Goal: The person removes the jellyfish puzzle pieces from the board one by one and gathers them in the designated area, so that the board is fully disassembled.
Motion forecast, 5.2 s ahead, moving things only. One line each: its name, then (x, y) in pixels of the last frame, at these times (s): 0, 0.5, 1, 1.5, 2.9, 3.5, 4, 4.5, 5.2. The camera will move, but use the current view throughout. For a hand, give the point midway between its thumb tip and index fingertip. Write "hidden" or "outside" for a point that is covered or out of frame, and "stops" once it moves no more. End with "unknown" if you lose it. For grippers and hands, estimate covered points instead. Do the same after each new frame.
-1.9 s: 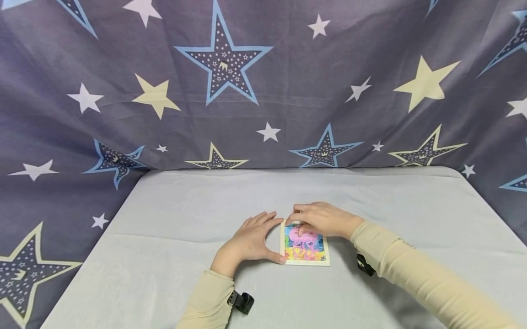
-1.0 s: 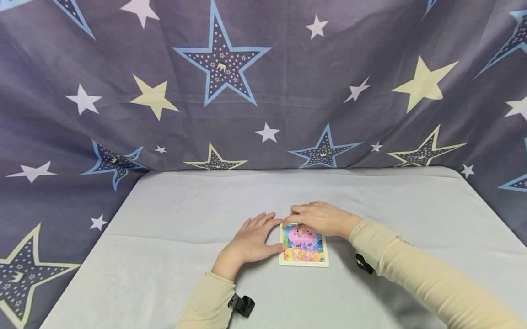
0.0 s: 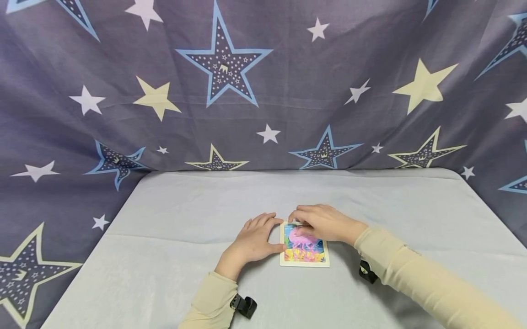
blue and pink corner puzzle piece: (291, 231) (291, 231) (291, 230) (291, 230) (326, 210) (345, 204) stops
right hand: (287, 228) (286, 230) (286, 231) (286, 229) (322, 205) (339, 199) stops

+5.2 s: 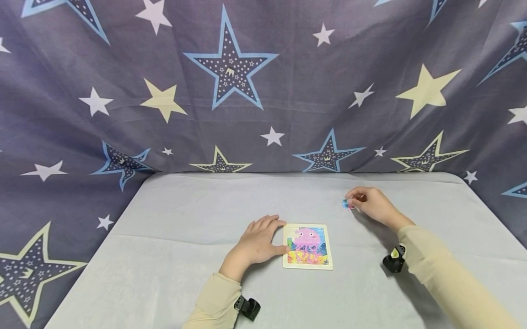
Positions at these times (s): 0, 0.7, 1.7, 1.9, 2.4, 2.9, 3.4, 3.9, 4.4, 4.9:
pink jellyfish face puzzle piece: (307, 234) (307, 234) (307, 234) (307, 234) (305, 234) (305, 232) (305, 232) (306, 227) (316, 217) (337, 204)
right hand: (341, 199) (313, 215) (296, 234) (296, 234) (296, 234) (295, 234) (296, 230) (298, 224) (309, 212) (330, 200)

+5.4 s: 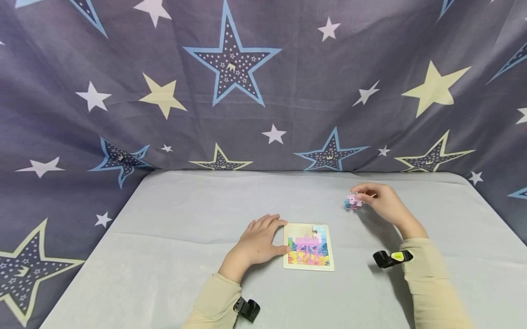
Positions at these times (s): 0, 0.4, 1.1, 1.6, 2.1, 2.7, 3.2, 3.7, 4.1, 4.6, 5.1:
pink jellyfish face puzzle piece: (355, 201) (366, 202) stops
right hand: (348, 193) (358, 194) (360, 196) (358, 199) (353, 192) (326, 204) (312, 217) (310, 226) (310, 230) stops

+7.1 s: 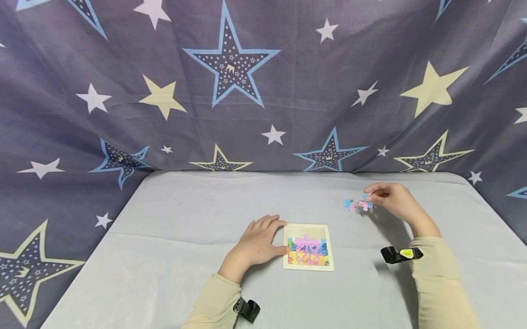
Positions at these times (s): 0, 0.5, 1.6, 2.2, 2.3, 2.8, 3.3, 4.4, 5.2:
blue and pink corner puzzle piece: (366, 203) (382, 202) (386, 205) stops
right hand: (359, 196) (374, 194) (381, 199) (373, 198) (370, 197) (349, 195) (328, 200) (297, 225) (287, 242)

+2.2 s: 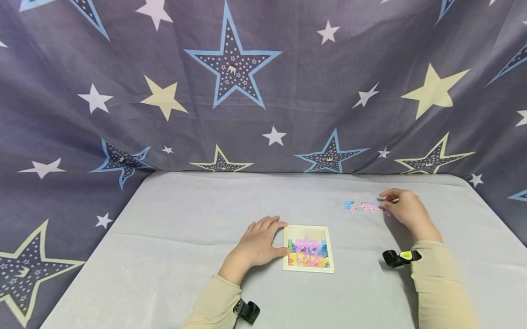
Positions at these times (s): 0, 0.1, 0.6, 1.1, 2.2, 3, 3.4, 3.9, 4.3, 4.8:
right hand: (374, 200) (370, 199) (349, 196) (328, 202) (297, 227) (288, 243) stops

